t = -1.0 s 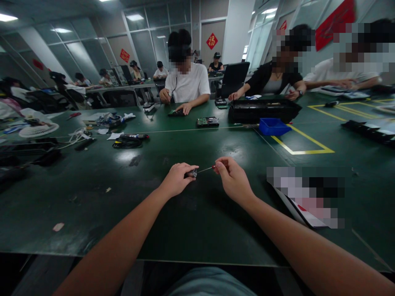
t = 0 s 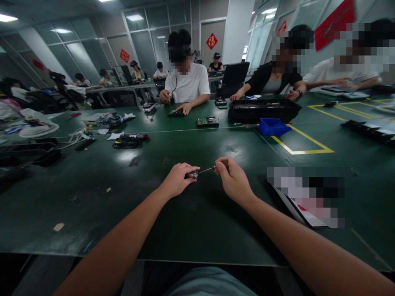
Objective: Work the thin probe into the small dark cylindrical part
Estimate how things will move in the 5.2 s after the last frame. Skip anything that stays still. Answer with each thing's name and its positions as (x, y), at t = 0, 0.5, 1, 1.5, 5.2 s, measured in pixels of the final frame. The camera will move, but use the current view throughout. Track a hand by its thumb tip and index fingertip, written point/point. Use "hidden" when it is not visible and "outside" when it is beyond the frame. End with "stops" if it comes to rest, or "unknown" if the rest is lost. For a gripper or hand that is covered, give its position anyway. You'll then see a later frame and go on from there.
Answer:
small dark cylindrical part: (192, 174) (192, 175) (185, 164) (196, 176) hidden
left hand: (194, 179)/(200, 169) (195, 179)/(199, 169) (191, 167)/(190, 157) (202, 178)/(200, 173) unknown

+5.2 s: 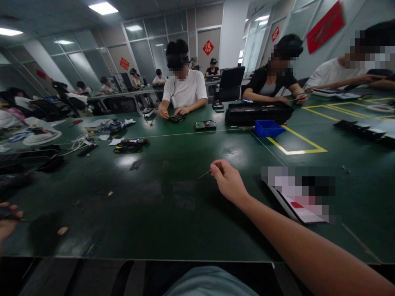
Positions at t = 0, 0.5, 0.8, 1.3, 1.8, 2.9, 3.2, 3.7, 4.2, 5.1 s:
small dark cylindrical part: hidden hidden hidden (64, 172) (127, 152) (191, 171) stops
right hand: (213, 165)/(210, 168) (212, 166)/(210, 169) (212, 166)/(210, 169) (212, 166)/(210, 169) (212, 166)/(210, 169) (216, 162)/(214, 164) (217, 162)/(215, 162) (215, 160)/(216, 166) (214, 164)/(211, 168) (222, 157)/(217, 161)

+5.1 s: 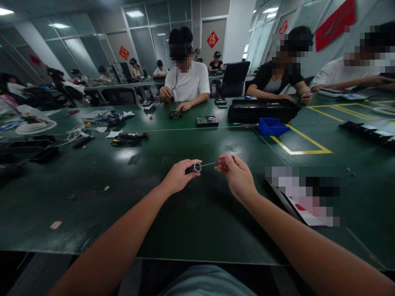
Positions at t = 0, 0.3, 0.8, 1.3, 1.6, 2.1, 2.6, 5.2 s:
small round end cap: (197, 167) (196, 167) (198, 169) (197, 171) (197, 172) (198, 172) (202, 174) hidden
left hand: (199, 173)/(202, 162) (197, 172)/(200, 162) (198, 175)/(202, 163) (197, 176)/(201, 165) (197, 177)/(202, 166) (197, 177)/(201, 166) (193, 168)/(194, 157) unknown
right hand: (225, 154)/(220, 158) (227, 154)/(224, 158) (222, 158)/(218, 160) (220, 160)/(216, 163) (219, 160)/(215, 163) (218, 161)/(215, 164) (222, 158)/(219, 160) (218, 161)/(214, 163)

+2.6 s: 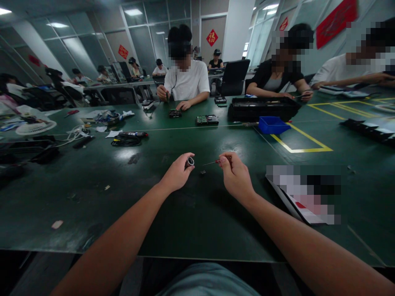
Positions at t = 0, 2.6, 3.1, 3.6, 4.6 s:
small dark cylindrical part: (189, 162) hidden hidden (54, 169) (185, 165)

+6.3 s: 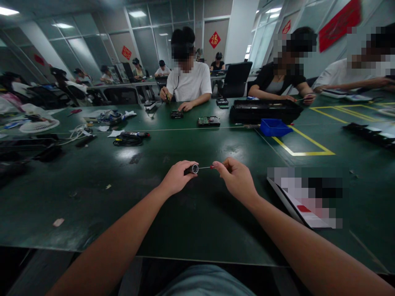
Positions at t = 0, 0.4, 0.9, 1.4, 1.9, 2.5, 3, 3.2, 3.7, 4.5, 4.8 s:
right hand: (214, 163)/(221, 173) (213, 168)/(212, 166) (213, 164)/(210, 167) (216, 163)/(210, 163) (216, 163)/(215, 162) (226, 155)/(222, 160) (218, 158)/(217, 165) (217, 162)/(216, 165) (220, 164)/(219, 160) (226, 154)/(219, 160) (228, 155)/(223, 160)

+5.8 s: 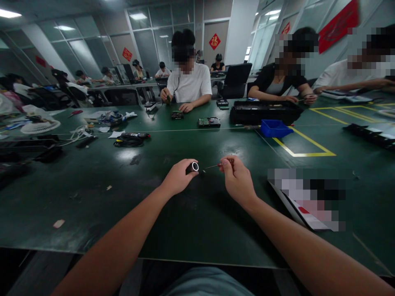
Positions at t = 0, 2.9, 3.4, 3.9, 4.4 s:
small dark cylindrical part: (193, 167) hidden hidden hidden (152, 152)

